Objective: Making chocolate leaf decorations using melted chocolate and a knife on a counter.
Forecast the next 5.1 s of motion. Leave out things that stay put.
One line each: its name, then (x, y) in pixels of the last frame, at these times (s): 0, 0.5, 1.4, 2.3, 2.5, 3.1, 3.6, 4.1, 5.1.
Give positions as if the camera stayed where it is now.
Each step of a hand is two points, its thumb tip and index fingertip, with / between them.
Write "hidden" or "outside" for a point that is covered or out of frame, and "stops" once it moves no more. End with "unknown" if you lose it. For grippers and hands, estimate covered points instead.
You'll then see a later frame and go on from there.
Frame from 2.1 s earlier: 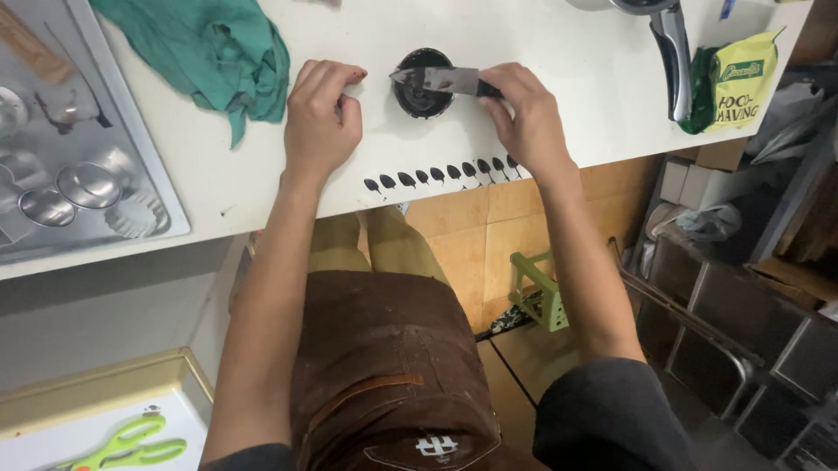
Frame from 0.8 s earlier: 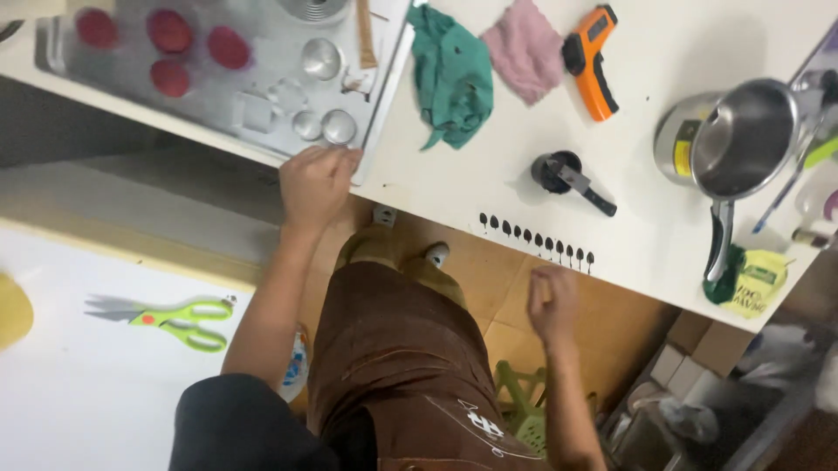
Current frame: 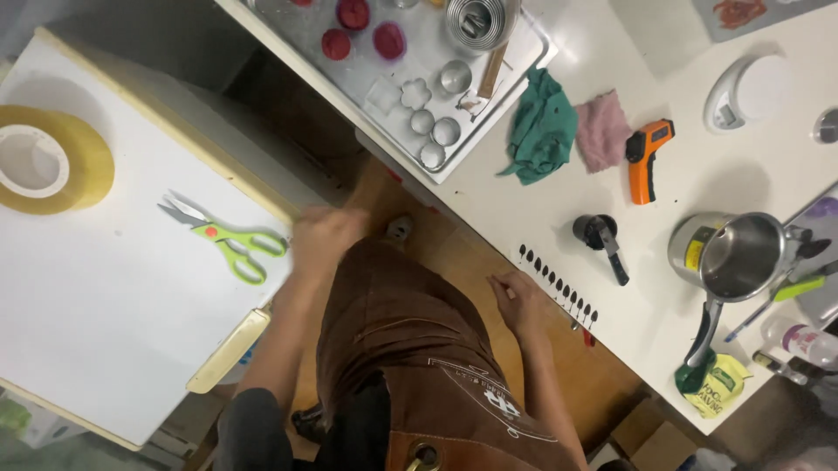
yellowish roll of packing tape: (47, 160) (54, 134) (385, 277) (129, 248) (122, 266) stops
piece of clear tape: hidden hidden hidden hidden hidden hidden (499, 317) (562, 349) (662, 354)
left hand: (355, 216)/(342, 219) (108, 149)/(55, 148) (401, 288)/(390, 278) (209, 245)/(161, 234) (360, 241)/(353, 221) (444, 237)/(446, 239) (489, 306)/(492, 304) (564, 352)/(566, 341) (546, 301)/(540, 297)
right hand: (490, 278)/(496, 281) (480, 271)/(476, 251) (448, 254)/(443, 238) (483, 218)/(474, 210) (470, 234)/(467, 233) (446, 256)/(445, 247) (509, 330)/(530, 318) (559, 353)/(558, 350) (640, 345)/(662, 342)

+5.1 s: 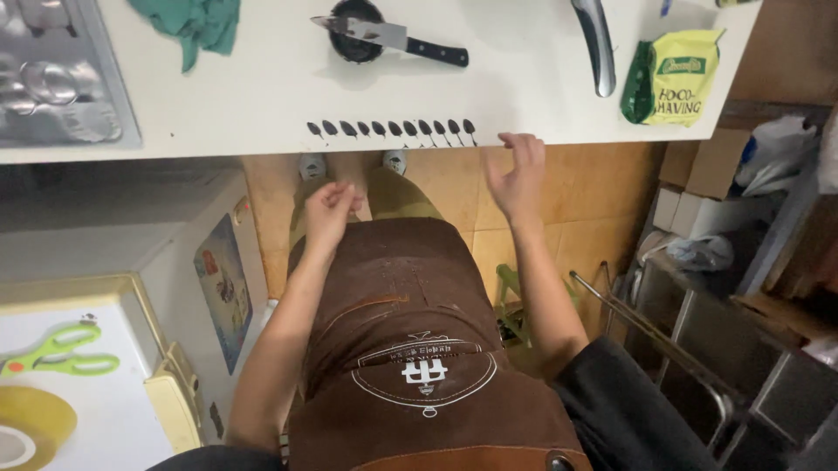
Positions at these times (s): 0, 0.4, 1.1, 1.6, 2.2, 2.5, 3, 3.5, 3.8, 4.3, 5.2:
clear plastic strip with chocolate leaves: (393, 130) (393, 130) (387, 132) (387, 157) (382, 181) (377, 179) (362, 177) (330, 174) (321, 174) (319, 175) (332, 176)
left hand: (351, 189)/(350, 186) (344, 186)/(344, 181) (365, 197)/(365, 189) (364, 186)/(399, 175) (345, 190)/(383, 160) (339, 189)/(382, 159) (331, 198)/(363, 157) (303, 193)/(317, 150) (327, 178)/(291, 146) (348, 185)/(316, 144) (361, 178)/(329, 136)
right hand: (484, 153)/(497, 134) (479, 133)/(489, 121) (482, 140)/(482, 122) (476, 196)/(473, 187) (454, 245)/(449, 236) (450, 247)/(446, 237) (405, 251)/(412, 189) (378, 243)/(374, 212) (376, 246)/(371, 218) (376, 244)/(366, 211) (497, 153)/(506, 146)

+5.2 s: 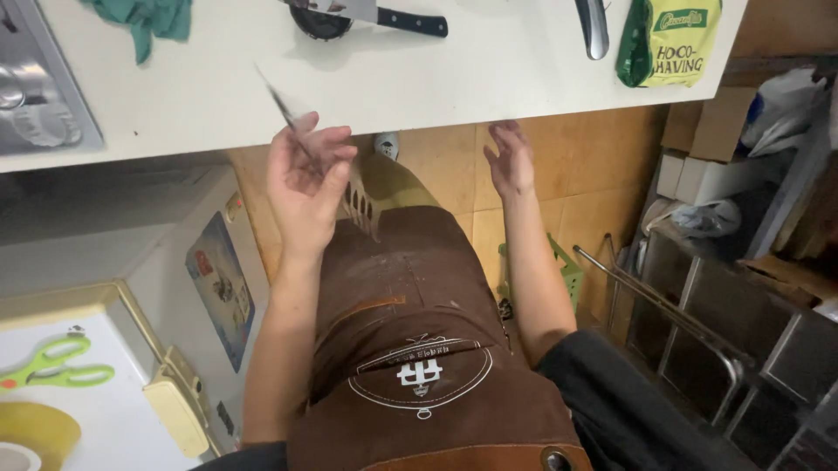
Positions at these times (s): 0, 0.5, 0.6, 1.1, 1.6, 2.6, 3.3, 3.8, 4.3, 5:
clear plastic strip with chocolate leaves: (322, 165) (313, 148) (313, 145) (297, 148) (303, 132) (341, 114) (305, 116) (289, 118) (291, 127) (294, 129)
piece of clear tape: (505, 127) (509, 130) (507, 130) (493, 149) (475, 137) (419, 133) (356, 100) (372, 109) (356, 147) (362, 147)
left hand: (350, 164)/(312, 120) (315, 147)/(239, 106) (317, 141)/(245, 106) (298, 138)/(269, 88) (218, 110)/(294, 54) (378, 105)/(385, 53) (350, 113)/(330, 65) (262, 76)/(301, 54) (257, 69)/(299, 51) (278, 81)/(314, 62)
right hand: (496, 129)/(506, 121) (513, 138)/(519, 147) (513, 138)/(515, 141) (492, 152)/(490, 151) (453, 150)/(466, 136) (415, 152)/(431, 76) (355, 121)/(359, 66) (383, 96)/(372, 82) (361, 135)/(349, 122) (360, 133)/(350, 134)

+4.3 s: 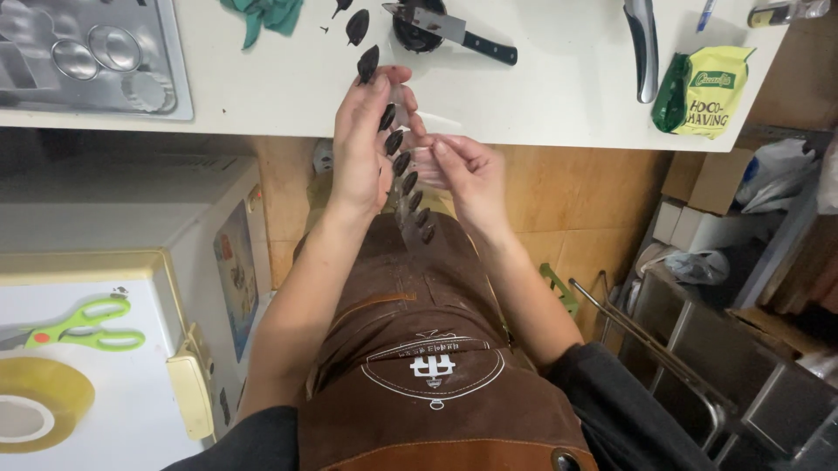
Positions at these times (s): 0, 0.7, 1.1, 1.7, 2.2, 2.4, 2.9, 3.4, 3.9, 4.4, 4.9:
clear plastic strip with chocolate leaves: (392, 136) (397, 139) (395, 140) (398, 139) (396, 140) (385, 139) (373, 135) (351, 128) (348, 125) (346, 111) (343, 115)
piece of clear tape: (429, 160) (431, 160) (425, 161) (428, 162) (421, 150) (419, 145) (413, 151) (397, 155) (397, 144) (399, 130) (400, 140)
left hand: (380, 85)/(409, 72) (398, 97)/(424, 84) (397, 95)/(417, 81) (411, 101)/(425, 88) (407, 100)/(423, 90) (384, 87)/(403, 77) (355, 77)/(373, 63) (301, 82)/(346, 68) (299, 91)/(337, 66) (377, 162)/(373, 77) (384, 160)/(381, 88)
right hand: (437, 149)/(426, 137) (432, 147)/(422, 147) (428, 156)/(418, 143) (431, 161)/(416, 147) (430, 147)/(414, 136) (426, 158)/(411, 149) (422, 184)/(415, 165) (411, 192)/(412, 155) (388, 196)/(407, 140) (396, 203)/(399, 160) (388, 209)/(398, 153)

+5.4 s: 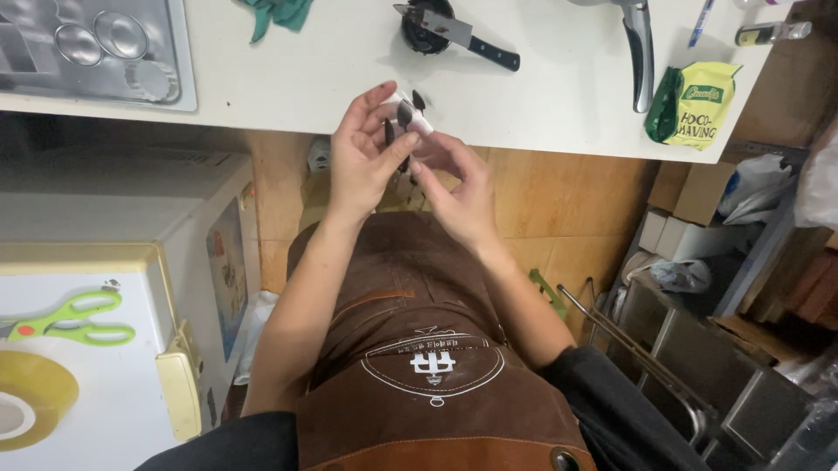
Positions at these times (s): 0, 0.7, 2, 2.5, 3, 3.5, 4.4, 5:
clear plastic strip with chocolate leaves: (401, 136) (408, 162) (357, 132) (350, 125) (343, 129) (349, 119) (353, 127) (359, 129)
piece of clear tape: (415, 124) (410, 132) (393, 138) (392, 134) (387, 137) (397, 132) (390, 132) (395, 141)
left hand: (417, 143)/(393, 85) (413, 147)/(394, 94) (308, 125)/(372, 101) (313, 123)/(358, 98) (312, 129)/(356, 102) (361, 144)/(333, 84) (387, 156)/(340, 99) (399, 167)/(346, 100)
right hand: (412, 170)/(420, 128) (424, 159)/(422, 128) (416, 166)/(414, 143) (383, 198)/(412, 130) (390, 196)/(410, 130) (406, 193)/(414, 134) (407, 192)/(406, 144) (416, 161)/(412, 138)

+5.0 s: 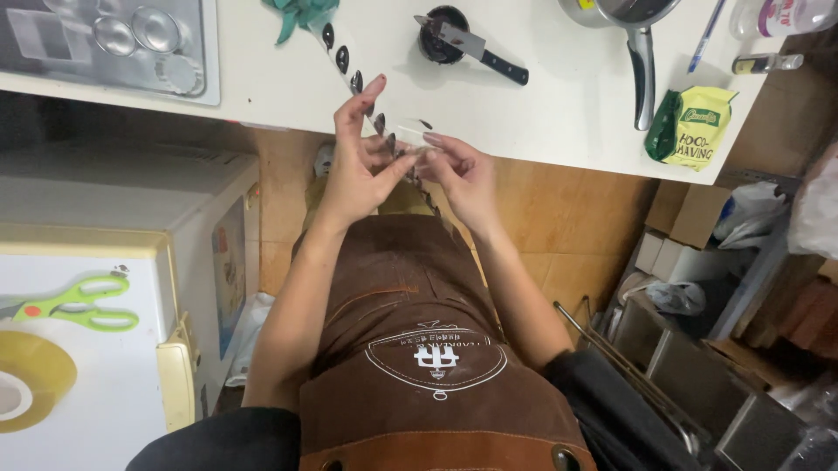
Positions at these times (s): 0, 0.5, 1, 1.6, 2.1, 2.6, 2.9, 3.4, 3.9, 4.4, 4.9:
clear plastic strip with chocolate leaves: (378, 123) (372, 114) (366, 115) (362, 124) (358, 134) (361, 133) (357, 131) (355, 126) (352, 122) stops
left hand: (414, 161)/(370, 93) (419, 158)/(362, 84) (424, 162)/(349, 88) (391, 137)/(321, 95) (382, 135)/(373, 95) (378, 127)/(373, 97) (373, 123)/(370, 99) (365, 117)/(375, 103) (367, 116)/(378, 101) (376, 115)/(381, 101) (374, 111)/(379, 104)
right hand: (429, 157)/(427, 136) (425, 155)/(436, 123) (419, 179)/(425, 132) (408, 186)/(416, 146) (407, 182)/(415, 139) (413, 171)/(419, 135) (416, 167)/(414, 146) (420, 165)/(407, 156) (424, 163)/(410, 153) (426, 155)/(416, 151) (424, 155)/(417, 156)

